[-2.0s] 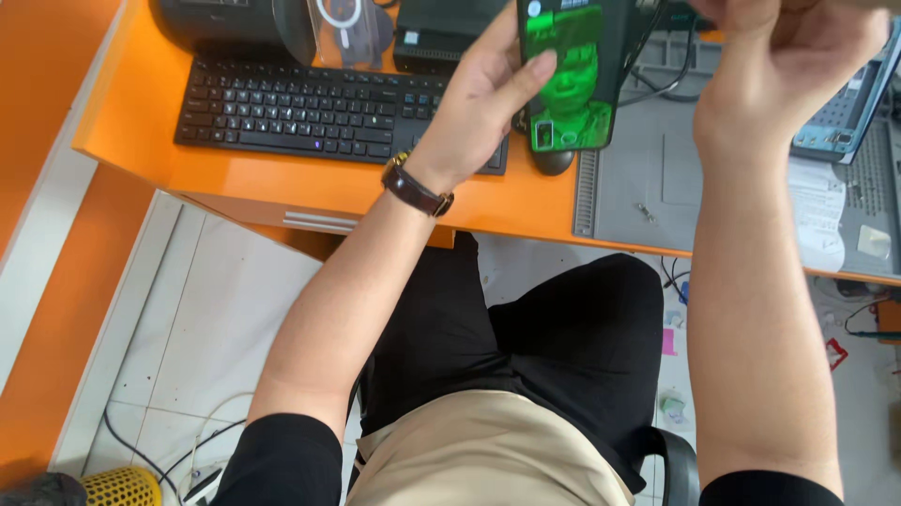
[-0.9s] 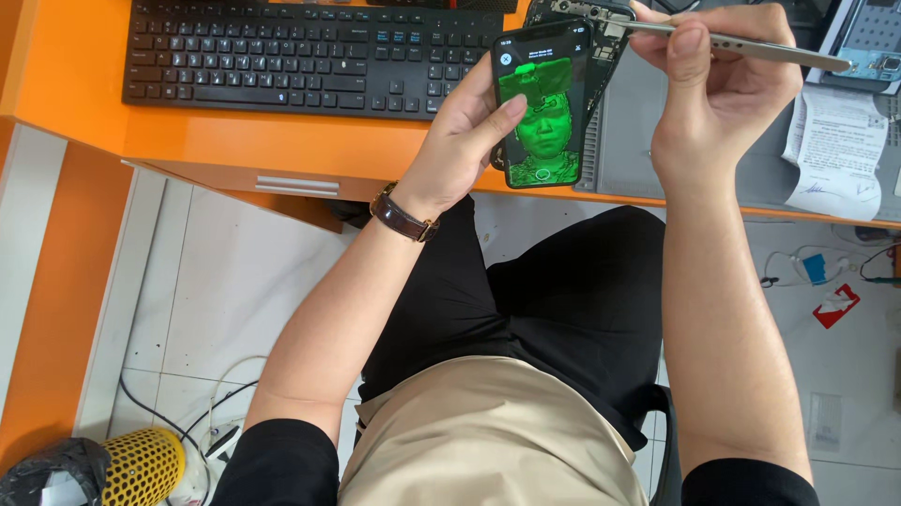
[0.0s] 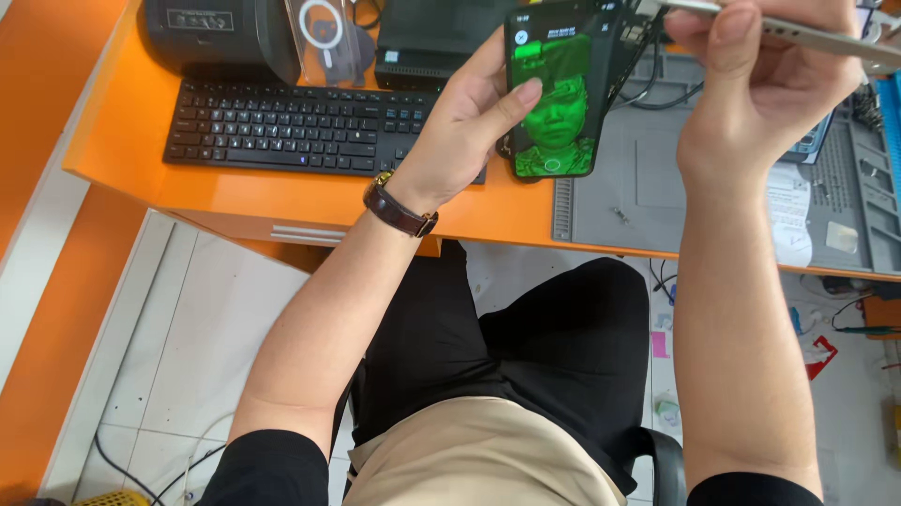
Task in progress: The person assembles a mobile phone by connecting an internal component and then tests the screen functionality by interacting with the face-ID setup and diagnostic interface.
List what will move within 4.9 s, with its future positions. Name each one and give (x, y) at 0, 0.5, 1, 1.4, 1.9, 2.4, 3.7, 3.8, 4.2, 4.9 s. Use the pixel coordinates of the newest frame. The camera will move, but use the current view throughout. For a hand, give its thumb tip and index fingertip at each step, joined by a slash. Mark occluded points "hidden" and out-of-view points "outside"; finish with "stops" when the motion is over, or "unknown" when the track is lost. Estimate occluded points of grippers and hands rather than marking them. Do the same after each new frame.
opened smartphone with lit screen: (566, 87) (567, 96) (562, 157) (564, 232) (576, 284) (589, 363) (595, 380) (595, 382) (589, 384) (585, 373)
metal tweezers: (781, 29) (774, 51) (776, 130) (785, 246) (785, 282) (758, 345) (754, 368) (754, 371) (750, 366) (740, 348)
left hand: (535, 87)/(551, 18) (534, 102)/(548, 37) (521, 164)/(541, 103) (510, 235)/(529, 173) (519, 289)/(544, 233) (538, 354)/(566, 314) (543, 379)/(570, 334) (544, 381)/(572, 332) (540, 383)/(564, 325) (543, 366)/(564, 345)
right hand: (737, 15)/(735, 6) (725, 37)/(728, 24) (734, 97)/(734, 101) (752, 186)/(725, 198) (815, 257)/(746, 276) (788, 316)/(728, 361) (807, 358)/(721, 403) (807, 360)/(718, 404) (800, 352)/(729, 401) (777, 328)/(716, 390)

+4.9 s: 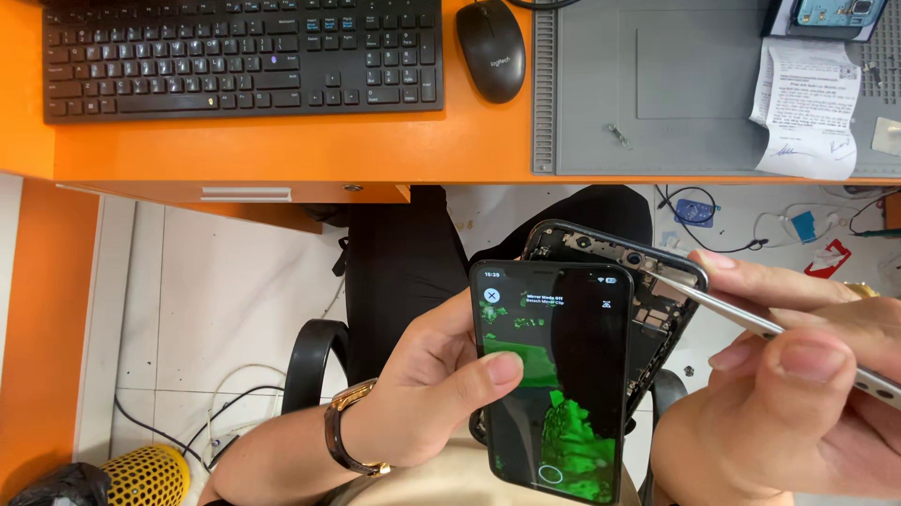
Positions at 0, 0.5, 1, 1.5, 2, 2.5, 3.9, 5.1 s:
opened smartphone with lit screen: (566, 363) (566, 363) (566, 358) (563, 355) (563, 352) (563, 355) (518, 147) (496, 130)
metal tweezers: (777, 332) (780, 342) (778, 332) (775, 331) (770, 343) (761, 380) (686, 137) (613, 102)
left hand: (512, 360)/(541, 326) (508, 359)/(543, 316) (510, 353)/(546, 304) (509, 355)/(543, 290) (508, 356)/(537, 288) (511, 370)/(531, 277) (488, 153)/(504, 93) (472, 128)/(478, 75)
right hand: (843, 314)/(737, 379) (852, 330)/(742, 371) (848, 331)/(725, 368) (828, 314)/(736, 353) (829, 332)/(720, 372) (779, 382)/(740, 371) (651, 106)/(657, 105) (587, 85)/(592, 93)

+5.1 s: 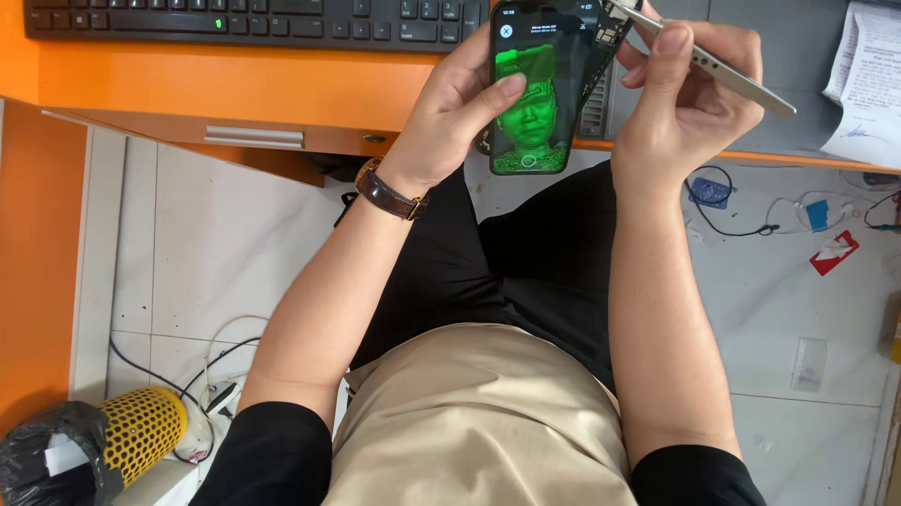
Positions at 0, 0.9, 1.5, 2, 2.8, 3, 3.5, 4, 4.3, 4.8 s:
right hand: (678, 34)/(673, 46) (688, 32)/(669, 42) (685, 27)/(668, 42) (697, 34)/(682, 46) (683, 34)/(666, 42) stops

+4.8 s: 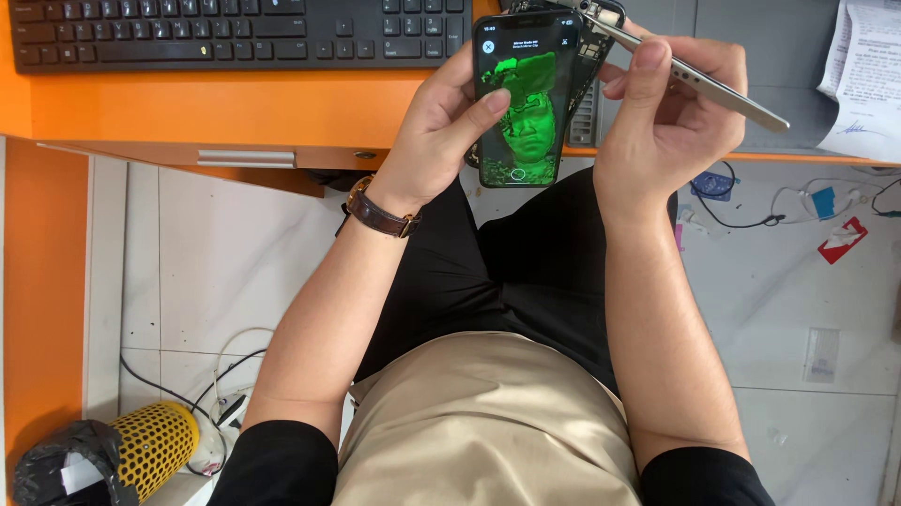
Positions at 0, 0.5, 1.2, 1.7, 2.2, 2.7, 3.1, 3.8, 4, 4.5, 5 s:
metal tweezers: (681, 70) (682, 76) (681, 77) (701, 69) (698, 67) (704, 63) (705, 62) (696, 71) stops
right hand: (657, 46)/(651, 55) (657, 51)/(653, 60) (661, 53)/(656, 62) (684, 49)/(677, 51) (682, 47)/(675, 49) (686, 42)/(675, 47) (685, 43)/(677, 44) (679, 50)/(672, 54) stops

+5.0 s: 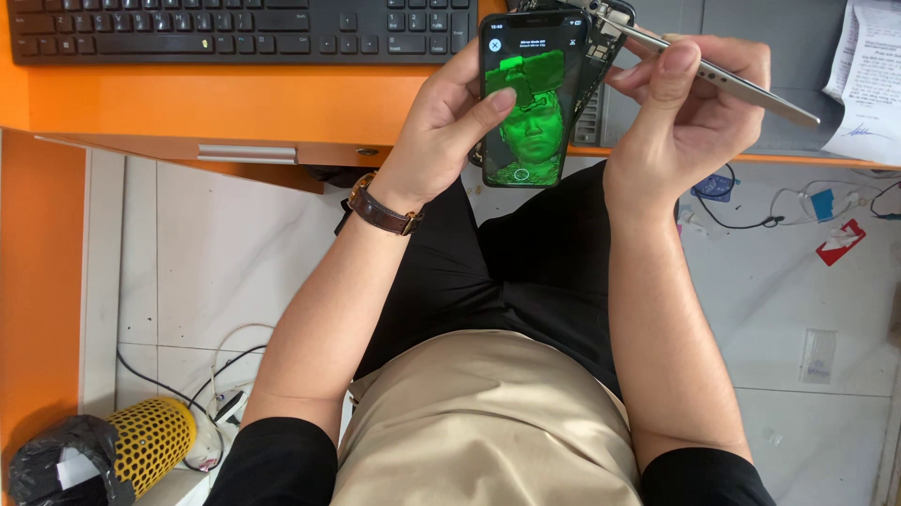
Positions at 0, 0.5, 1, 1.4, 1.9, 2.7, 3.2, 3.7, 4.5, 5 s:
metal tweezers: (707, 70) (693, 71) (692, 72) (692, 73) (690, 70) (689, 69) (691, 73) (690, 73) (734, 60) (716, 66)
right hand: (685, 47)/(678, 54) (675, 46)/(664, 53) (672, 47)/(662, 53) (673, 48)/(662, 54) (669, 48)/(660, 54) (668, 45)/(664, 50) (668, 48)/(663, 54) (668, 49)/(662, 55) (710, 37)/(717, 32) (681, 32)/(694, 33)

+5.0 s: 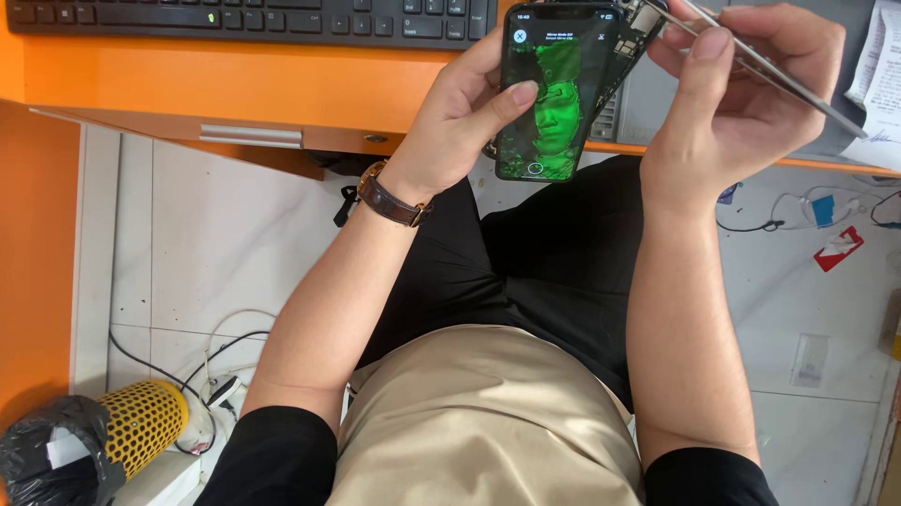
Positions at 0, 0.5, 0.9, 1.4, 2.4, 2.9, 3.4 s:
opened smartphone with lit screen: (558, 89) (560, 89) (560, 88) (559, 88) (564, 75) outside outside
metal tweezers: (755, 62) (774, 40) (773, 37) (775, 31) outside outside hidden
left hand: (531, 89)/(551, 31) (533, 88)/(553, 27) (533, 88)/(554, 28) (533, 89)/(550, 26) (545, 62)/outside outside outside
right hand: (721, 24)/(733, 26) (729, 2)/(736, 11) outside/(741, 7) outside/(748, 9) outside unknown

